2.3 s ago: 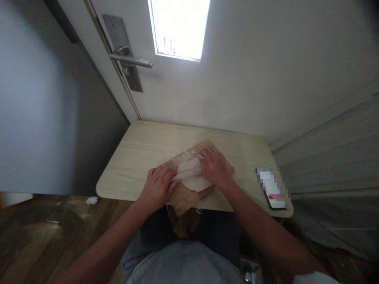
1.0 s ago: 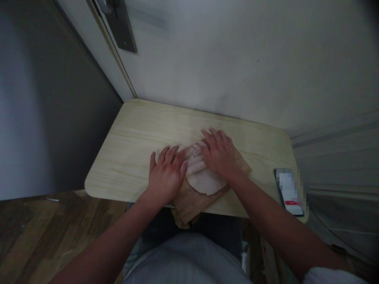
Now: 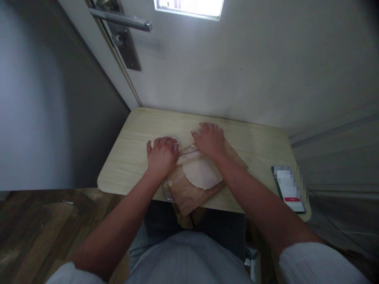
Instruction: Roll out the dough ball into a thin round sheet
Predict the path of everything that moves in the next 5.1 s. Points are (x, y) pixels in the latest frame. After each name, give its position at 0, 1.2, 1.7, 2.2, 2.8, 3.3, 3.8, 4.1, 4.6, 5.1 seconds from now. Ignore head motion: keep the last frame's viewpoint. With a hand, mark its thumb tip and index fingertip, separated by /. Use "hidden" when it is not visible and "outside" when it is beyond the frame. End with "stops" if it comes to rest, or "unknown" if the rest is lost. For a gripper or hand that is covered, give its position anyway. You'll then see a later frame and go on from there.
wooden rolling pin: (189, 158) (225, 154) (222, 152) (227, 148) (229, 148) (231, 147) (221, 151) (218, 151) (228, 146) (228, 153)
left hand: (177, 145)/(177, 143) (191, 163)/(188, 155) (192, 160)/(191, 158) (214, 159)/(211, 148) (212, 163)/(214, 164) (194, 157)/(191, 155) (191, 174)/(181, 162) (199, 166)/(194, 157) (188, 163)/(186, 156) (190, 181)/(191, 168)
right hand: (194, 132)/(200, 125) (230, 163)/(231, 158) (226, 165)/(231, 159) (228, 161)/(233, 158) (230, 162)/(234, 158) (232, 163)/(236, 156) (224, 165)/(228, 162) (222, 164)/(225, 159) (230, 158)/(233, 154) (231, 167)/(235, 163)

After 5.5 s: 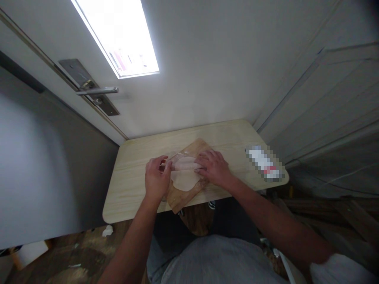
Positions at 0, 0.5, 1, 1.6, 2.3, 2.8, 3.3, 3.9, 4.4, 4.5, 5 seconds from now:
left hand: (169, 163)/(168, 159) (178, 168)/(177, 160) (177, 165)/(176, 156) (176, 159)/(175, 152) (181, 171)/(173, 163) (180, 159)/(176, 156) (179, 155)/(174, 160) (178, 151)/(174, 156) stops
right hand: (196, 171)/(195, 163) (198, 157)/(198, 151) (197, 153)/(198, 147) (195, 148)/(196, 141) (201, 162)/(200, 151) (198, 158)/(198, 148) (194, 154)/(194, 147) (192, 150)/(191, 142) (190, 147)/(192, 145) stops

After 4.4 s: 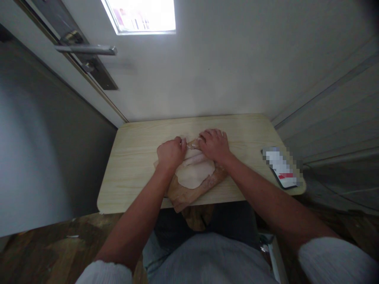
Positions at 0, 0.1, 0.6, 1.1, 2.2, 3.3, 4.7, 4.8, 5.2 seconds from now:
wooden rolling pin: (193, 159) (193, 159) (193, 159) (195, 161) (193, 156) (191, 152) stops
left hand: (185, 140)/(179, 145) (184, 139)/(179, 144) (188, 141)/(180, 145) (188, 156)/(182, 148) (183, 148)/(179, 148) (181, 142)/(178, 147) (179, 135)/(174, 140) (179, 135)/(174, 140) (180, 138)/(176, 143)
right hand: (200, 139)/(201, 137) (200, 139)/(201, 137) (201, 140)/(201, 137) (199, 144)/(203, 140) (196, 138)/(202, 139) (195, 132)/(202, 136) (194, 125)/(200, 129) (194, 125)/(200, 129) (196, 128)/(202, 133)

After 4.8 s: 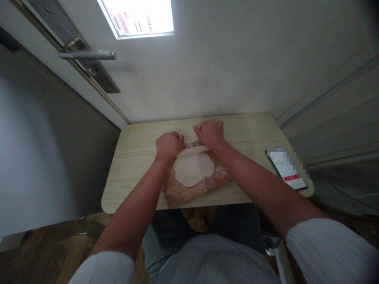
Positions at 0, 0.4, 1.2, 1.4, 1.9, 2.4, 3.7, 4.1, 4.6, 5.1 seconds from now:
wooden rolling pin: (192, 150) (192, 152) (197, 163) (196, 161) (195, 157) (194, 155) (192, 151) stops
left hand: (180, 136)/(176, 141) (181, 139)/(178, 144) (189, 159)/(181, 149) (188, 156)/(181, 147) (187, 151)/(180, 150) (184, 147)/(180, 148) (181, 139)/(176, 144) (180, 136)/(176, 141) (180, 132)/(175, 138) (181, 136)/(177, 141)
right hand: (196, 126)/(202, 130) (197, 129)/(203, 133) (204, 150)/(204, 142) (202, 146)/(203, 139) (201, 141)/(205, 140) (198, 137)/(205, 138) (195, 129)/(204, 134) (195, 126)/(203, 132) (194, 123)/(202, 129) (195, 127)/(203, 130)

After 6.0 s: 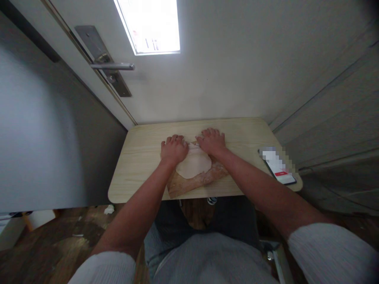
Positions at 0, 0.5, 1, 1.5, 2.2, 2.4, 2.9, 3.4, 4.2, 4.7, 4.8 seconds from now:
wooden rolling pin: (193, 151) (196, 160) (197, 164) (194, 154) (192, 146) (191, 145) (190, 144) (191, 146) (195, 157) (197, 164) (197, 163)
left hand: (185, 143)/(183, 139) (189, 156)/(186, 148) (191, 165)/(185, 153) (188, 146)/(184, 138) (184, 130)/(181, 130) (184, 129)/(180, 130) (183, 126)/(179, 128) (185, 130)/(181, 131) (190, 152)/(186, 145) (192, 167)/(186, 152) (191, 164)/(185, 151)
right hand: (198, 138)/(203, 133) (204, 150)/(207, 141) (206, 157)/(208, 149) (201, 141)/(204, 134) (196, 126)/(201, 124) (196, 125)/(201, 124) (194, 123)/(200, 123) (195, 128)/(202, 127) (202, 148)/(204, 141) (205, 160)/(207, 149) (204, 157)/(206, 148)

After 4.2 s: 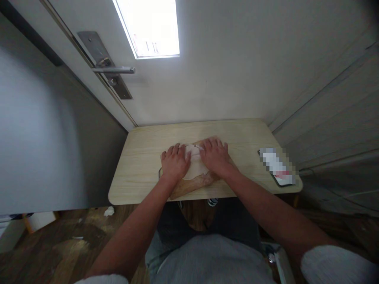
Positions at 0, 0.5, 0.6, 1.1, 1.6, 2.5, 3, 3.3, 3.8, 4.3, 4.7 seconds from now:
wooden rolling pin: (195, 159) (197, 165) (197, 164) (194, 157) (193, 151) (192, 150) (193, 156) (196, 163) (197, 165) (195, 158) (193, 151)
left hand: (190, 154)/(186, 146) (192, 168)/(186, 154) (191, 165)/(185, 152) (189, 150)/(184, 142) (187, 142)/(184, 138) (187, 139)/(184, 137) (188, 149)/(185, 142) (191, 163)/(187, 153) (191, 170)/(186, 155) (189, 152)/(184, 142) (188, 140)/(184, 135)
right hand: (202, 149)/(204, 142) (205, 161)/(207, 150) (204, 158)/(206, 149) (200, 146)/(203, 138) (196, 138)/(201, 131) (199, 137)/(201, 132) (201, 146)/(203, 138) (204, 158)/(206, 148) (206, 163)/(207, 151) (201, 148)/(202, 140) (199, 138)/(201, 131)

